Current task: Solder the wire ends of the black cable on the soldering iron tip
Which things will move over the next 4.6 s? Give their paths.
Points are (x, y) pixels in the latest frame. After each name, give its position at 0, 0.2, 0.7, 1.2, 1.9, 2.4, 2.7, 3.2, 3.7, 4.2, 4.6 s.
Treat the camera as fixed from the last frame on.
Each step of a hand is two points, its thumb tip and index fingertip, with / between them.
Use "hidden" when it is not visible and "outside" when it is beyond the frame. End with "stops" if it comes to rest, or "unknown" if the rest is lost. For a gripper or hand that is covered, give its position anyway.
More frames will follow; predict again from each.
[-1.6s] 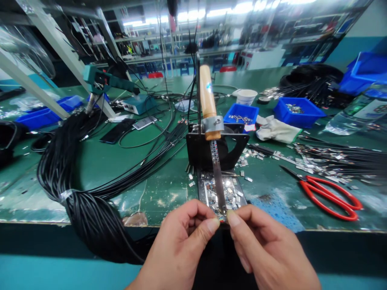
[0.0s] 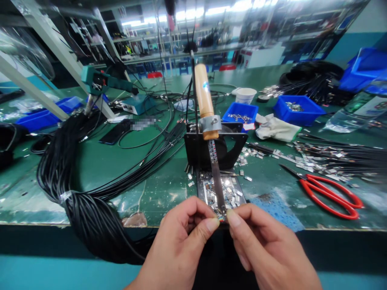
left hand: (221, 215)/(216, 229) (221, 214)/(216, 228) (220, 215)/(216, 227) (220, 214)/(215, 228) (219, 212)/(216, 227) (216, 221)/(222, 227) (217, 221)/(221, 233) (214, 217)/(220, 229) stops
right hand: (227, 210)/(224, 227) (228, 212)/(224, 226) (227, 212)/(226, 235) (225, 209)/(226, 235) (227, 208)/(229, 235) (226, 211)/(227, 235) (224, 210)/(226, 233) stops

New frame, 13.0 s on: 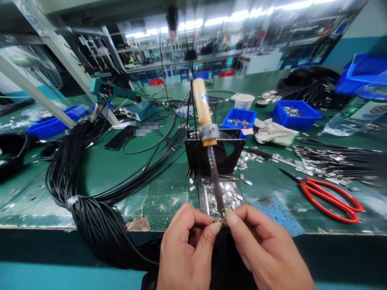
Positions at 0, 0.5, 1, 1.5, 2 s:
right hand: (224, 209)/(226, 232) (225, 208)/(227, 231) (226, 208)/(228, 233) (226, 209)/(228, 232) (232, 219)/(226, 232)

